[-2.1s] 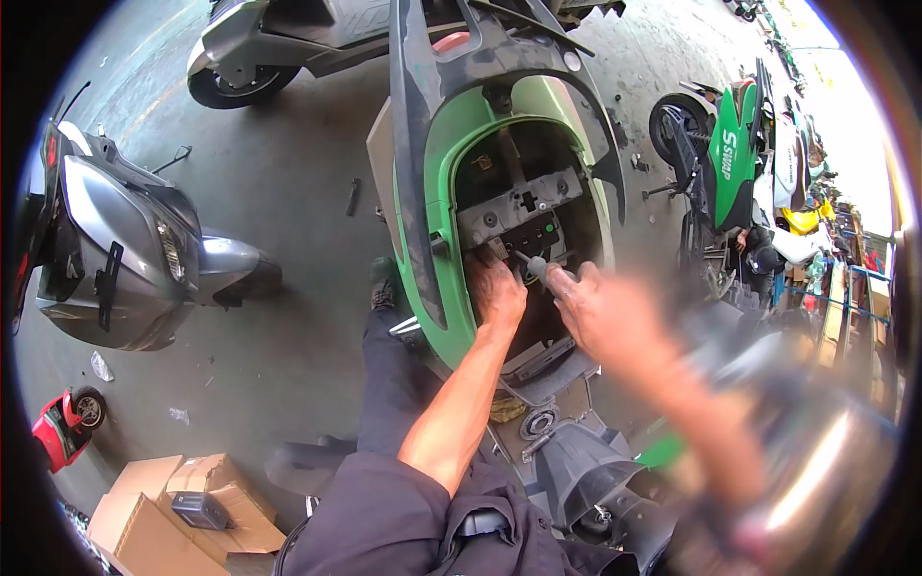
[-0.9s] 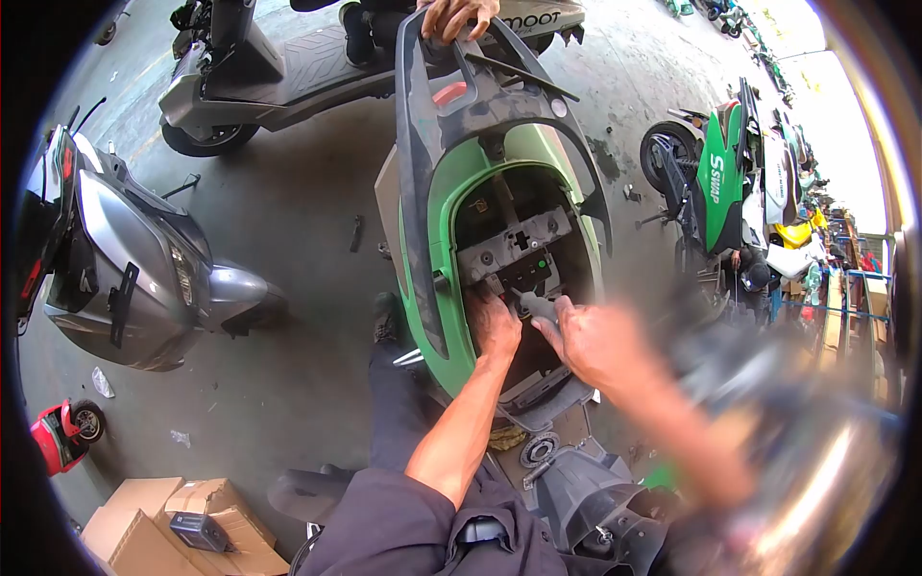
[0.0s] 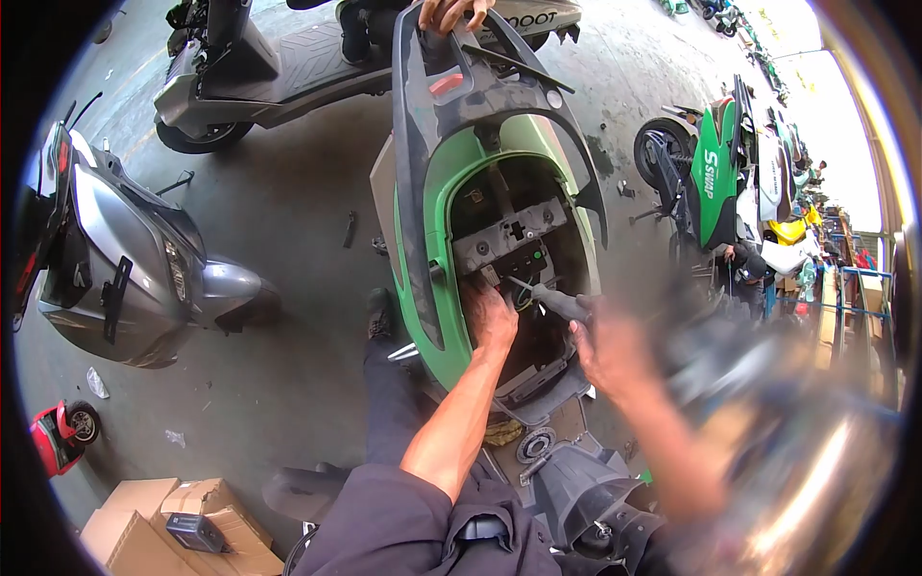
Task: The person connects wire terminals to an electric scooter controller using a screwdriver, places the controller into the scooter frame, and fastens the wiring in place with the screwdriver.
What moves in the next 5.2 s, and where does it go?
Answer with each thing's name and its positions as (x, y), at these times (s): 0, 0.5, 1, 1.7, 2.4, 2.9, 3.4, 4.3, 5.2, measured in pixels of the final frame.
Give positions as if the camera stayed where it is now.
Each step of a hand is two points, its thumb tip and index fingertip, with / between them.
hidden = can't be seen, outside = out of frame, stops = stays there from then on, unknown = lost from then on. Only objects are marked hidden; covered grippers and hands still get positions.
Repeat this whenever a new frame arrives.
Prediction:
gray-handled screwdriver: (555, 301) (559, 298) (553, 291) (546, 289) (547, 334) (531, 340) (533, 339) (557, 316) (533, 280)
left hand: (508, 292)/(471, 269) (508, 289)/(470, 268) (508, 290)/(473, 270) (510, 291)/(473, 267) (509, 289)/(474, 264) (507, 293)/(477, 272) (511, 293)/(475, 274) (514, 293)/(478, 268) (520, 302)/(513, 297)
right hand: (581, 324)/(587, 302) (582, 321)/(588, 297) (575, 313)/(579, 290) (569, 308)/(570, 283) (568, 366)/(555, 337) (537, 376)/(540, 347) (539, 373)/(540, 344) (564, 337)/(574, 319) (551, 285)/(548, 260)

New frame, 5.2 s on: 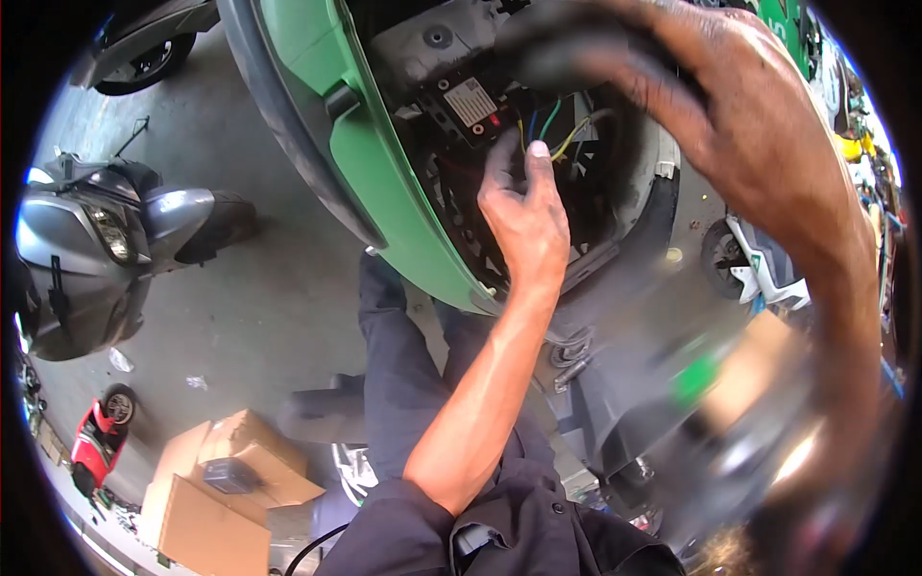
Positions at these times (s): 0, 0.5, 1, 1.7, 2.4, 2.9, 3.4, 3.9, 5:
gray-handled screwdriver: (555, 60) (537, 92) (565, 104) (560, 81) (547, 123) (541, 144) (551, 119) (563, 95) (602, 129)
left hand: (538, 142)/(525, 136) (528, 138)/(525, 129) (530, 133)/(511, 122) (524, 130)/(524, 131) (526, 139)/(516, 130) (511, 138)/(514, 138) (513, 140)/(510, 139) (519, 143)/(491, 127) (538, 121)/(588, 88)
right hand: (611, 69)/(589, 12) (592, 82)/(599, 36) (604, 136)/(578, 59) (599, 98)/(578, 18) (614, 159)/(549, 71) (581, 198)/(553, 94) (628, 158)/(598, 78) (657, 128)/(610, 58) (608, 175)/(648, 157)

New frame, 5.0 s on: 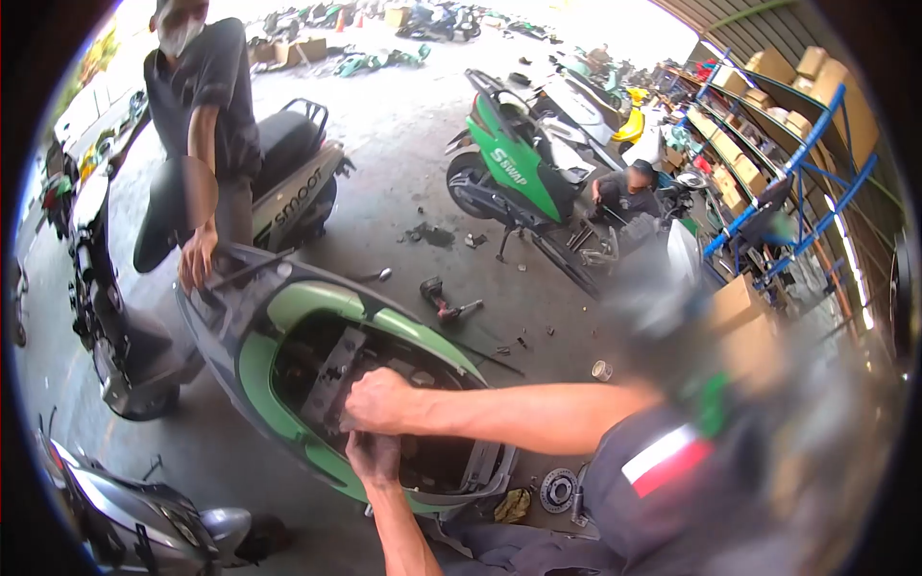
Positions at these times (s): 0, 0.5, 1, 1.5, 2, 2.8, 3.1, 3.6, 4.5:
gray-handled screwdriver: (349, 420) (359, 416) (341, 404) (332, 409) (330, 416) (333, 412) (334, 411) (341, 406) (350, 405)
left hand: (352, 420)/(360, 398) (348, 410)/(363, 399) (339, 399)/(360, 390) (340, 400)/(359, 395) (338, 402)/(358, 399) (334, 408)/(356, 398) (330, 409)/(351, 399) (340, 410)/(357, 397) (372, 418)/(393, 413)
right hand: (354, 429)/(370, 414) (371, 418)/(385, 414) (352, 419)/(339, 401) (348, 425)/(332, 400) (343, 428)/(332, 408) (352, 424)/(359, 414) (350, 429)/(347, 410) (352, 430)/(350, 409) (346, 404)/(374, 394)

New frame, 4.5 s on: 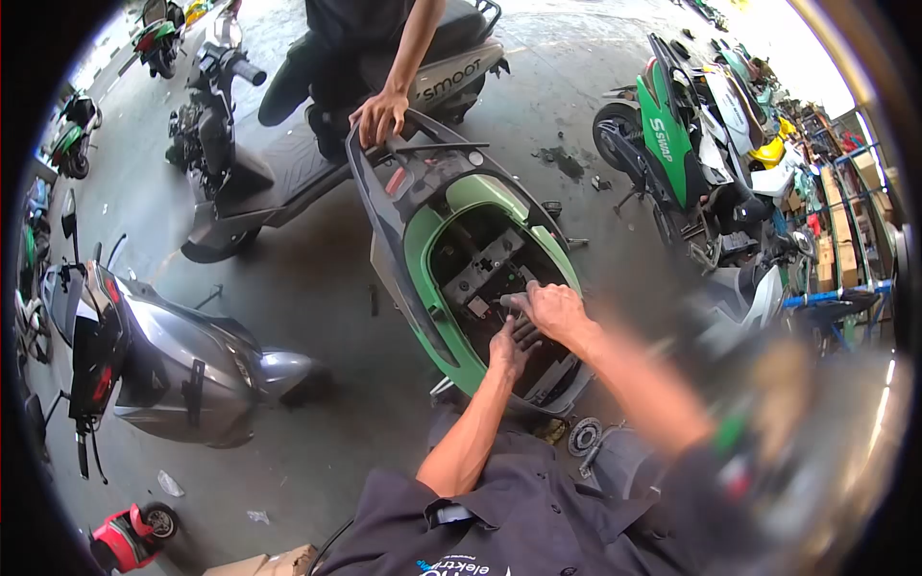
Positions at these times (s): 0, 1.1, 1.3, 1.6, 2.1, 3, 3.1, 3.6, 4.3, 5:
gray-handled screwdriver: (516, 301) (504, 307) (513, 296) (509, 296) (503, 300) (498, 303) (497, 304) (494, 306) (499, 310) (573, 478)
left hand: (509, 315)/(527, 317) (502, 308)/(489, 308) (497, 312)/(484, 311) (497, 315)/(489, 311) (513, 315)/(501, 302) (492, 327)/(490, 318) (490, 327)/(490, 319) (471, 326)/(474, 321) (461, 332)/(465, 314) (500, 345)/(496, 317)
right hand: (515, 300)/(539, 299) (509, 322)/(510, 298) (509, 310)/(520, 298) (513, 315)/(516, 297) (505, 315)/(508, 302) (486, 313)/(492, 311) (485, 313)/(489, 312) (479, 309)/(489, 306) (481, 307)/(490, 303) (572, 487)/(580, 477)

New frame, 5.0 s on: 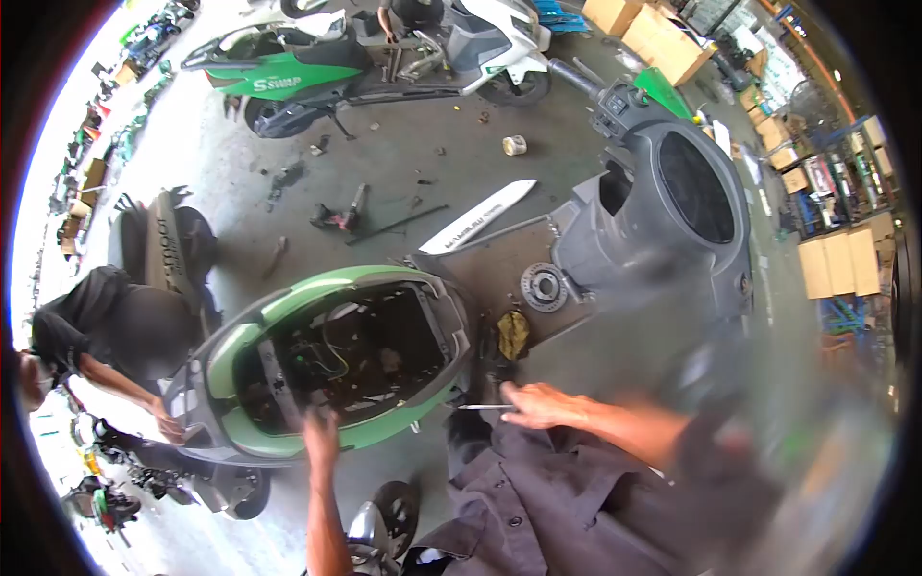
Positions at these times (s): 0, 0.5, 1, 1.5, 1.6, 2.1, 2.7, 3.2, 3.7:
gray-handled screwdriver: (501, 408) (508, 372) hidden hidden hidden hidden hidden hidden (470, 392)
left hand: (335, 413)/(314, 402) (467, 565)/(464, 575) (437, 551)/(437, 562) (353, 562)/(353, 572) (338, 559)/(337, 568) (309, 463)/(308, 458) (329, 449)/(329, 441) (339, 425)/(339, 418) (334, 412)/(334, 410)
right hand: (507, 419)/(513, 393) (526, 379)/(525, 372) (486, 377)/(486, 371) (455, 385)/(463, 377) (448, 388)/(457, 381) (441, 391)/(451, 385) (452, 387)/(464, 382) (450, 382)/(463, 375) (457, 388)/(458, 392)

